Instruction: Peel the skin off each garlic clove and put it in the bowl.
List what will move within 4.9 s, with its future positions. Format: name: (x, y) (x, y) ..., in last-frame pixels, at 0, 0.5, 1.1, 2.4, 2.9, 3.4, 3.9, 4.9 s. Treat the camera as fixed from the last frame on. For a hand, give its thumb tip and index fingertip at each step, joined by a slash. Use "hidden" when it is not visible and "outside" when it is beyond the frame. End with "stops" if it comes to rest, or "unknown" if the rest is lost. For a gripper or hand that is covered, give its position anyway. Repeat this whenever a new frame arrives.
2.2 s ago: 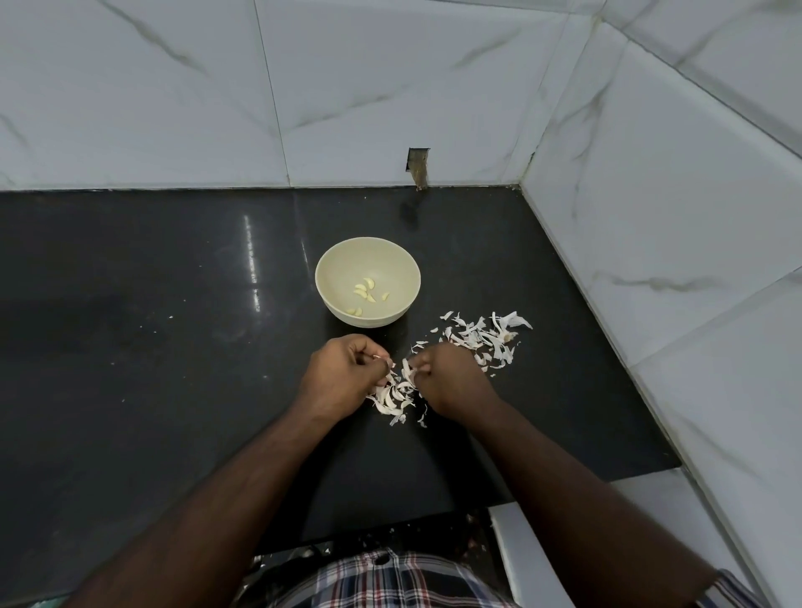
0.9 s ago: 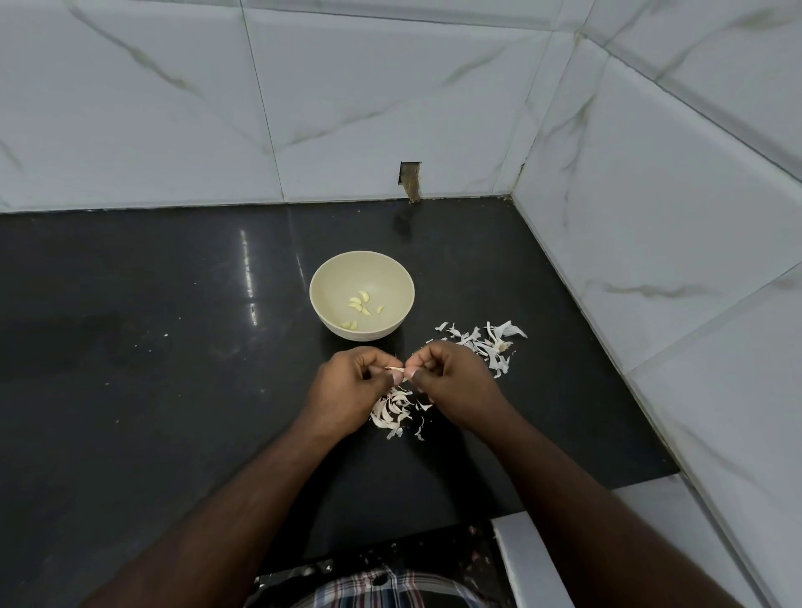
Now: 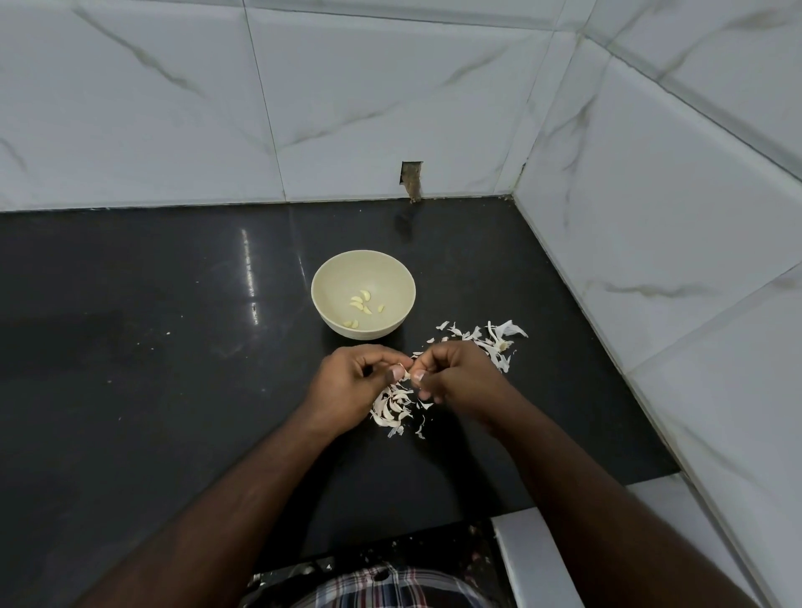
small garlic clove: (407, 372) (405, 365) (402, 361) (402, 356) (402, 355) (402, 349) (404, 352) (402, 358)
left hand: (405, 366)/(416, 357) (397, 364)/(404, 361) (392, 358)/(403, 350) (398, 357)/(390, 351) (395, 355)/(396, 350) (398, 351)/(388, 339) (395, 355)/(391, 337) (396, 362)/(393, 344)
right hand: (421, 381)/(415, 381) (415, 362)/(412, 368) (417, 374)/(411, 369) (409, 354)/(406, 359) (412, 365)/(407, 360) (410, 352)/(410, 345) (412, 361)/(413, 342) (417, 358)/(415, 356)

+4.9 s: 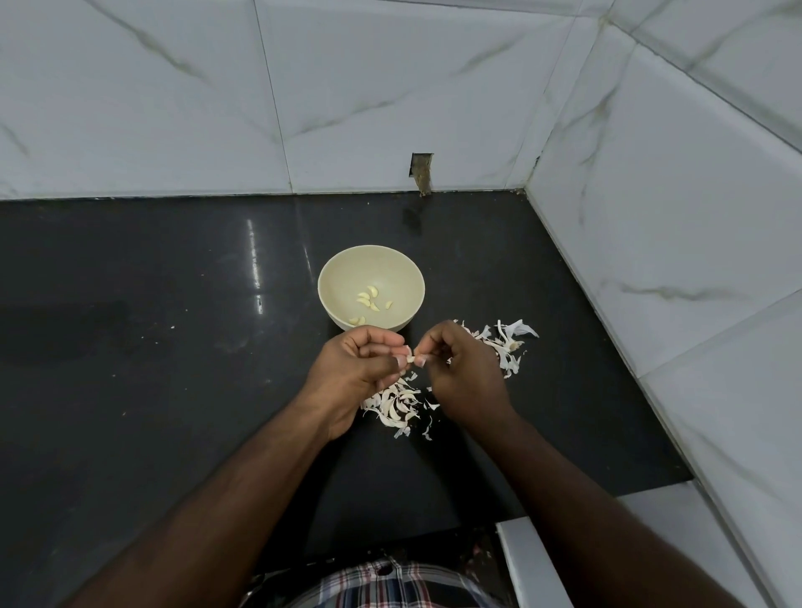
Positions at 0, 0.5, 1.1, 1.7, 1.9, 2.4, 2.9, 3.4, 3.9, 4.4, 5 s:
small garlic clove: (411, 359) (408, 358) (409, 350) (415, 345) (415, 345) (416, 358) (414, 361) (379, 317) (376, 310) (372, 324) (372, 324)
small garlic clove: hidden hidden hidden hidden hidden hidden hidden hidden hidden (401, 377) (410, 363)
left hand: (405, 363)/(402, 344) (401, 365)/(401, 346) (403, 354)/(399, 341) (408, 358)/(410, 346) (417, 369)/(416, 355) (413, 361)/(412, 362) (404, 363)/(409, 364) (372, 319)/(374, 326) (370, 303)/(377, 313) (384, 370)/(383, 375) (410, 366)/(415, 362)
right hand: (426, 358)/(424, 357) (417, 358)/(421, 350) (437, 357)/(427, 337) (419, 354)/(416, 344) (416, 354)/(417, 351) (412, 358)/(411, 345) (422, 354)/(417, 340) (427, 348)/(420, 341) (419, 379)/(412, 385) (405, 378)/(409, 376) (425, 369)/(419, 352)

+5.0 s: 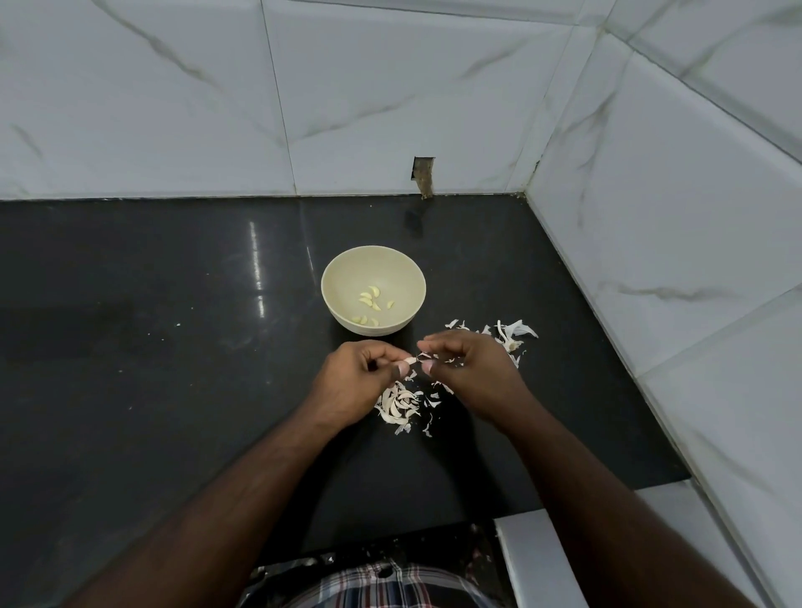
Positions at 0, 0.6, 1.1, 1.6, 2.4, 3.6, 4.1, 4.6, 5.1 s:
small garlic clove: (411, 360) (414, 365) (412, 353) (416, 346) (415, 351) (417, 353) (416, 357) (408, 342) (413, 350)
left hand: (410, 363)/(416, 359) (408, 369)/(415, 365) (403, 355)/(412, 357) (410, 344)/(415, 368) (419, 358)/(418, 344) (413, 355)/(419, 361) (405, 359)/(420, 349) (407, 350)/(409, 336) (411, 354)/(413, 348)
right hand: (425, 366)/(419, 349) (428, 382)/(422, 376) (426, 357)/(417, 341) (418, 350)/(415, 340) (420, 348)/(423, 342) (424, 352)/(421, 351) (419, 365)/(419, 360) (434, 365)/(429, 356) (419, 357)/(418, 359)

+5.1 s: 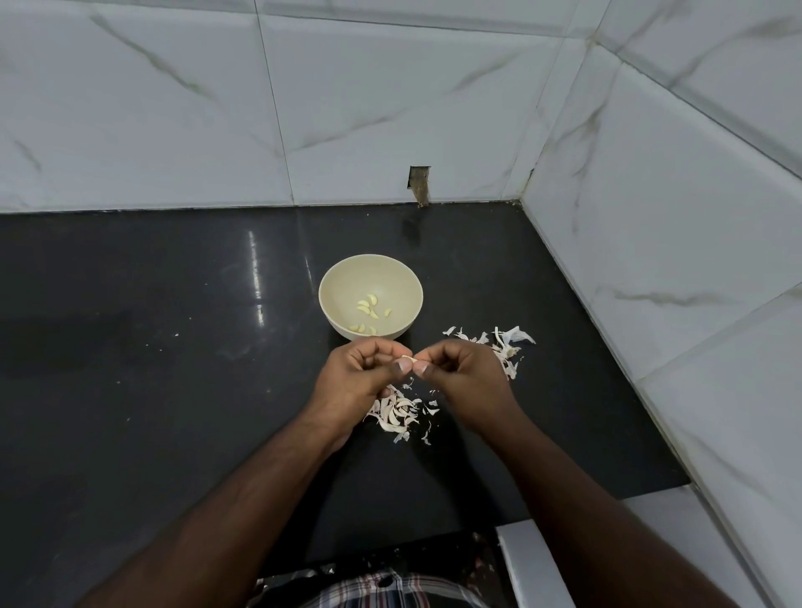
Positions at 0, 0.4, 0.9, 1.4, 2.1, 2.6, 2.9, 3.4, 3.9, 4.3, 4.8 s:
small garlic clove: (410, 359) (410, 358) (409, 356) (409, 354) (401, 347) (406, 351) (385, 322) (368, 317) stops
small garlic clove: hidden hidden hidden hidden hidden hidden hidden (386, 384) (386, 372) (393, 377) (403, 380)
left hand: (408, 362)/(410, 356) (406, 360)/(408, 357) (403, 358)/(405, 352) (401, 352)/(406, 356) (390, 348)/(393, 347) (402, 351)/(403, 345) (375, 325)/(376, 320) (361, 318)/(369, 310) (382, 369)/(381, 367) (387, 378)/(389, 379) (402, 384)/(403, 376)
right hand: (416, 365)/(414, 368) (417, 363)/(416, 366) (421, 367)/(414, 366) (420, 352)/(416, 354) (434, 339)/(430, 342) (410, 351)/(411, 353) (424, 360)/(419, 354) (382, 381)/(384, 374) (384, 381)/(390, 377) (401, 386)/(394, 381) (403, 380)/(409, 372)

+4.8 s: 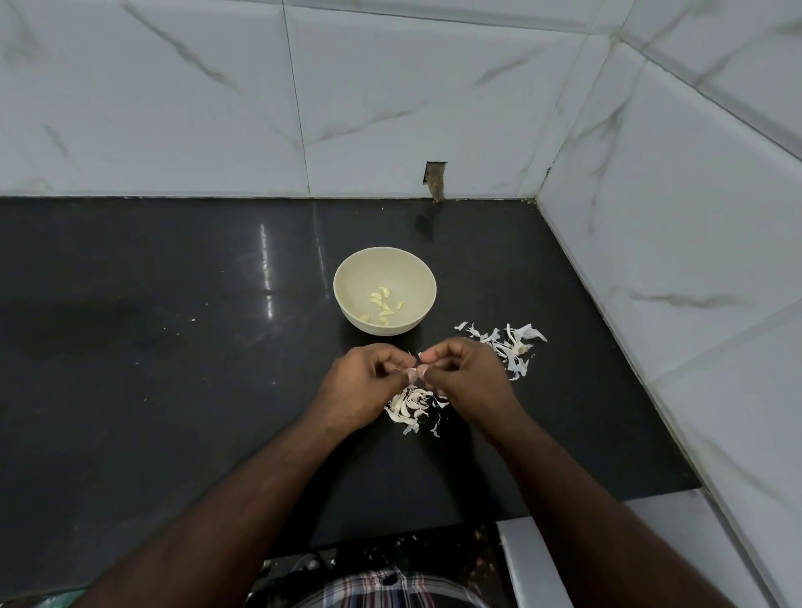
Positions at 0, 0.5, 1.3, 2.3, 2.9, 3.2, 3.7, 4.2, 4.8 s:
small garlic clove: (416, 371) (425, 364) (425, 354) (424, 355) (425, 348) (427, 345) (428, 353) (427, 346) (426, 356)
left hand: (414, 375)/(416, 367) (419, 366)/(427, 362) (426, 355)/(417, 354) (416, 357)/(426, 355) (412, 351)/(426, 343) (417, 346)/(429, 336) (417, 352)/(432, 344) (422, 348)/(434, 341) (419, 356)/(430, 350)
right hand: (416, 371)/(422, 364) (433, 367)/(435, 356) (431, 350)/(427, 348) (429, 360)/(424, 362) (427, 357)/(424, 354) (430, 356)/(424, 354) (438, 362)/(435, 364) (448, 349)/(453, 370) (434, 361)/(434, 364)

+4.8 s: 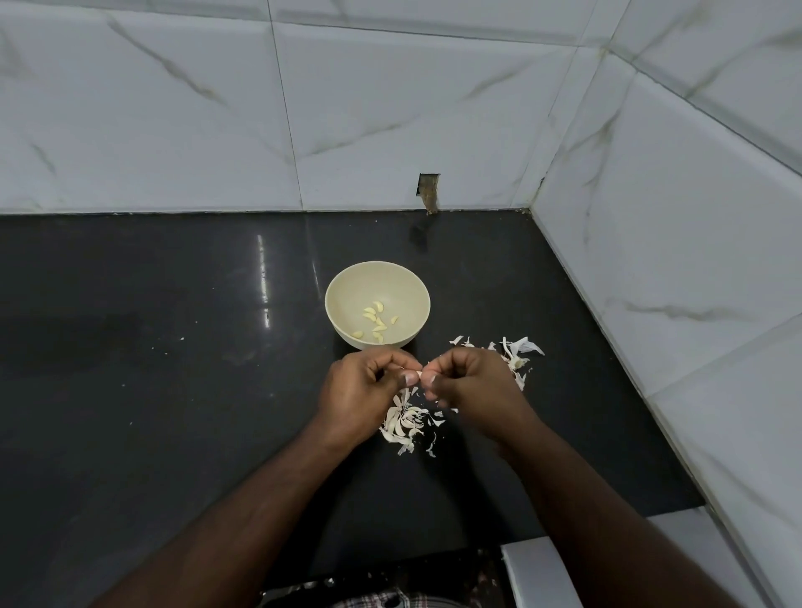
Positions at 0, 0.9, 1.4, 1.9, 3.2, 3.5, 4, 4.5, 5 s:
small garlic clove: (419, 375) (419, 377) (421, 375) (405, 363) (414, 366) (411, 364) (415, 370) stops
left hand: (412, 375)/(423, 369) (415, 376)/(411, 361) (418, 379)/(416, 367) (409, 369)/(407, 364) (407, 364)/(411, 357) (407, 365)/(412, 352) (415, 379)/(416, 359) (410, 377)/(411, 365) (414, 382)/(416, 369)
right hand: (427, 380)/(427, 383) (429, 378)/(420, 383) (432, 375)/(424, 382) (454, 368)/(450, 376) (421, 373)/(415, 369) (416, 371)/(414, 368) (419, 368)/(416, 370) (426, 374)/(416, 372) (426, 378)/(420, 381)

